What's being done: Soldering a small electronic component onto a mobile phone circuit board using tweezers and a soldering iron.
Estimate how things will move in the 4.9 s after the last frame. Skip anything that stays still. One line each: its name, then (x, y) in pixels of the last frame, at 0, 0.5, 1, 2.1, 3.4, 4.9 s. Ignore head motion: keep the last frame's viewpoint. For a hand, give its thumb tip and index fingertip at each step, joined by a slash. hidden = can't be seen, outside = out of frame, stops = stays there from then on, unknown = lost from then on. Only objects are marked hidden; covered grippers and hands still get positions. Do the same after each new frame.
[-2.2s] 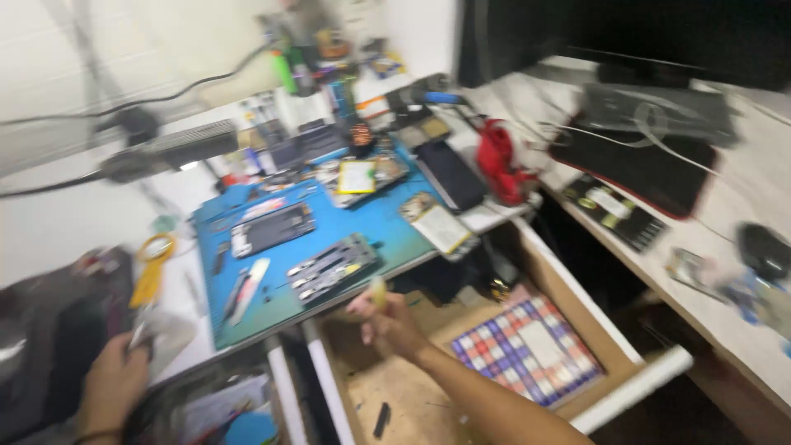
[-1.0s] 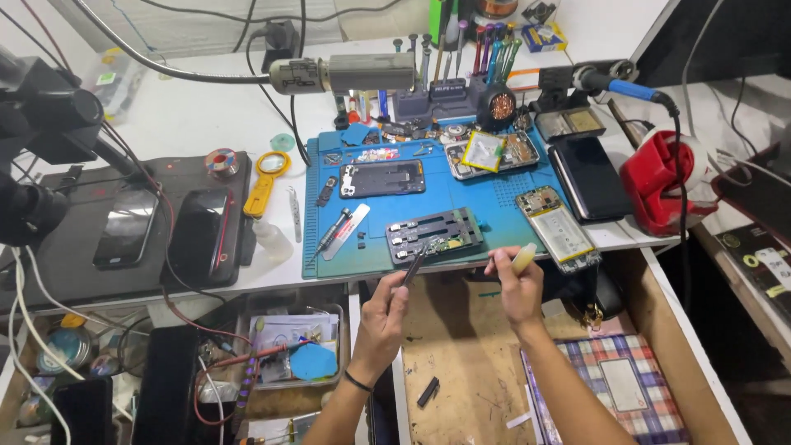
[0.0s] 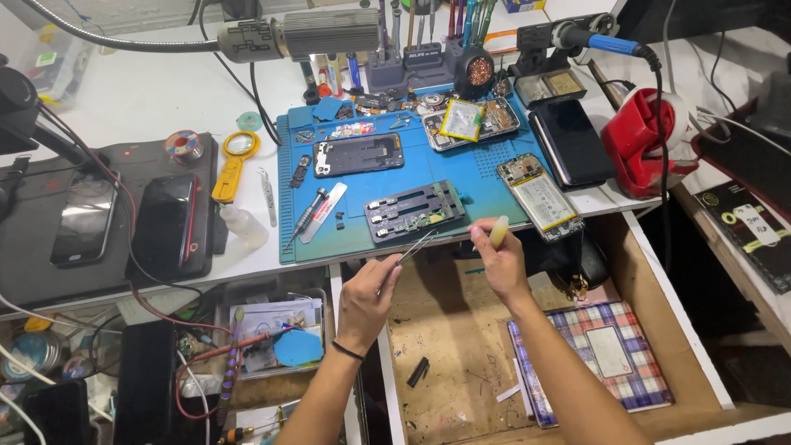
dark curved-tip tweezers: (403, 258) (416, 264) (435, 298) (403, 294) (395, 238) (396, 239)
small yellowish flux tube: (498, 232) (474, 256) (459, 268) (466, 276) (474, 256) (473, 257)
left hand: (398, 266)/(403, 259) (410, 276)/(423, 272) (424, 297)/(430, 289) (415, 285)/(426, 277) (415, 231)/(416, 225) (416, 232)/(414, 231)
right hand: (474, 228)/(470, 231) (445, 252)/(436, 259) (433, 262)/(432, 287) (425, 271)/(434, 287) (466, 250)/(454, 236) (464, 249)/(453, 240)

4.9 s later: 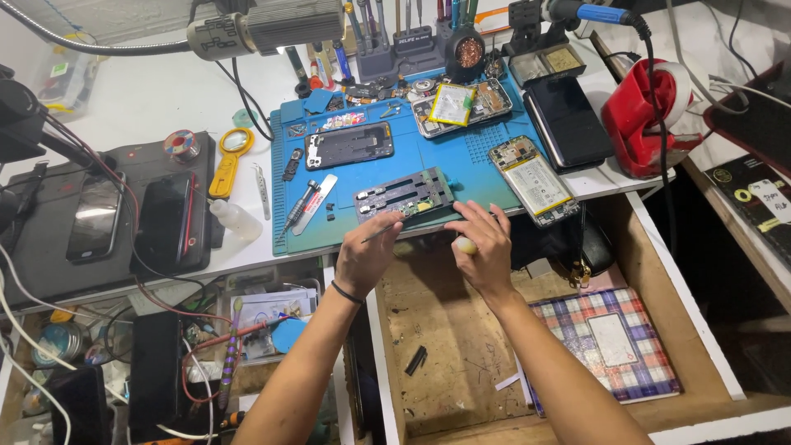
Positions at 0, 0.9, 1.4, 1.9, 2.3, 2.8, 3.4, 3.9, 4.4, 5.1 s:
dark curved-tip tweezers: (383, 230) (400, 250) (395, 246) (393, 243) (390, 238) (377, 235) (329, 255) (324, 268) (329, 268) (345, 263)
small yellowish flux tube: (466, 246) (465, 246) (465, 246) (465, 246) (465, 246) (466, 246) (477, 250) (494, 261) (496, 267) (492, 248)
left hand: (404, 222)/(402, 221) (410, 238)/(410, 233) (408, 239)/(409, 232) (407, 233)/(407, 227) (406, 230)/(406, 225) (394, 223)/(397, 221) (331, 248)/(345, 250) (336, 259)/(345, 261) (340, 257)/(351, 258) (344, 256)/(358, 260)
right hand: (458, 238)/(446, 229) (458, 239)/(445, 228) (457, 238)/(444, 228) (456, 240)/(445, 228) (455, 240)/(444, 228) (457, 239)/(445, 228) (467, 240)/(451, 232) (469, 244)/(459, 244) (472, 248)/(462, 253) (475, 245)/(461, 243)

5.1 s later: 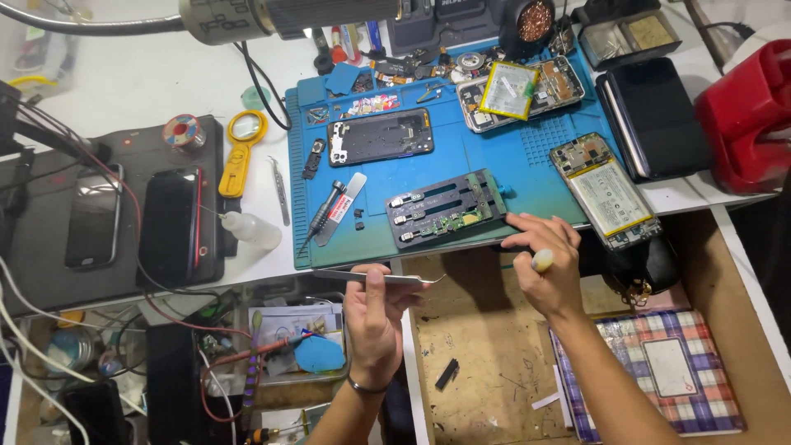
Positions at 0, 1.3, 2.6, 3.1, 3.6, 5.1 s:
dark curved-tip tweezers: (374, 278) (430, 247) (436, 236) (434, 323) (410, 329) (378, 354)
small yellowish flux tube: (543, 261) (503, 254) (500, 253) (558, 241) (520, 255) (468, 287)
left hand: (374, 272)/(389, 273) (449, 245)/(449, 242) (452, 233)/(451, 236) (453, 315)/(457, 303) (429, 327)/(430, 311) (398, 349)/(404, 332)
right hand: (521, 256)/(505, 252) (497, 256)/(493, 217) (496, 256)/(489, 219) (549, 234)/(522, 220) (526, 239)/(503, 242) (460, 293)/(451, 280)

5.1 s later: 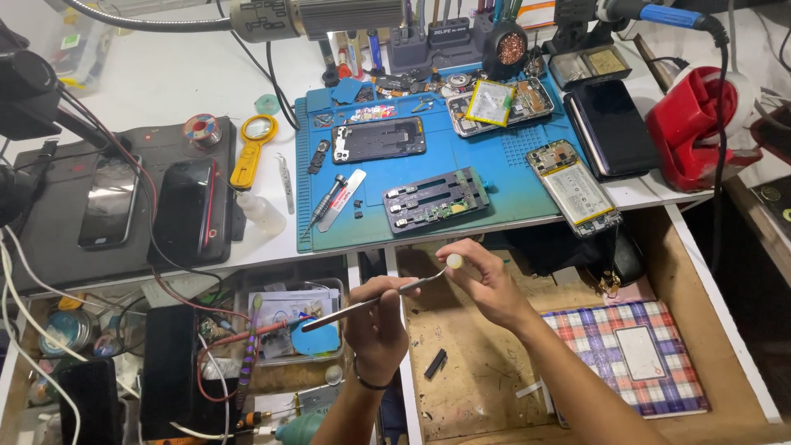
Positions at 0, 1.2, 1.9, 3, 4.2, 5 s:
dark curved-tip tweezers: (374, 302) (383, 291) (370, 286) (491, 309) (490, 309) (462, 290)
small yellowish flux tube: (454, 263) (452, 267) (452, 263) (291, 158) (252, 169) (252, 169)
left hand: (392, 295)/(397, 285) (401, 285)/(403, 283) (381, 280)/(389, 279) (491, 325)/(482, 325) (492, 329)/(484, 336) (472, 302)/(469, 309)
right hand: (446, 269)/(438, 258) (455, 264)/(439, 251) (456, 269)/(441, 245) (279, 171)/(283, 175) (421, 167)/(417, 167) (480, 184)/(479, 178)

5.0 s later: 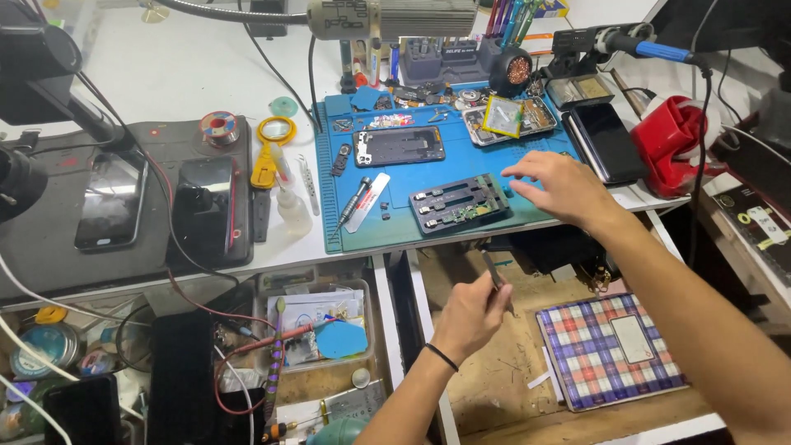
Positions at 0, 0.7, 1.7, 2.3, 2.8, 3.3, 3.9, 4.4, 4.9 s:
dark curved-tip tweezers: (497, 279) (382, 242) (379, 241) (388, 242) (420, 249) (414, 248) (431, 257) (442, 267) (446, 271)
left hand: (508, 290)/(504, 297) (383, 230)/(395, 229) (377, 231)/(390, 231) (387, 234)/(399, 234) (429, 241)/(440, 247) (421, 242)/(432, 246) (440, 247)/(448, 252) (458, 261)/(458, 258) (462, 264)/(462, 262)
right hand: (511, 183)/(508, 178) (487, 218)/(484, 212) (467, 214)/(472, 213) (534, 219)/(530, 224) (509, 247)/(515, 248) (503, 251)/(501, 243) (501, 249)/(499, 244) (502, 254)/(507, 248) (502, 257)/(507, 251)

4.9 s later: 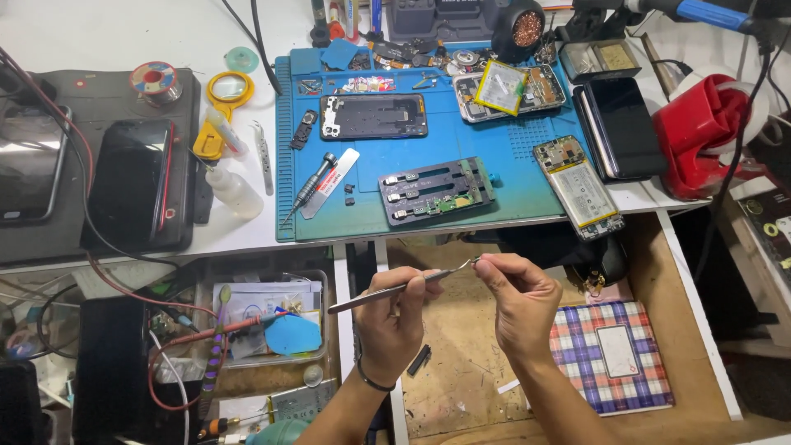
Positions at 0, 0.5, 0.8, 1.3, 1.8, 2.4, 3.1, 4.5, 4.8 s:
left hand: (417, 285)/(421, 278) (419, 287)/(423, 279) (408, 278)/(412, 272) (411, 279)/(415, 274) (412, 283)/(416, 275) (409, 281)/(416, 274) (409, 279)/(416, 273) stops

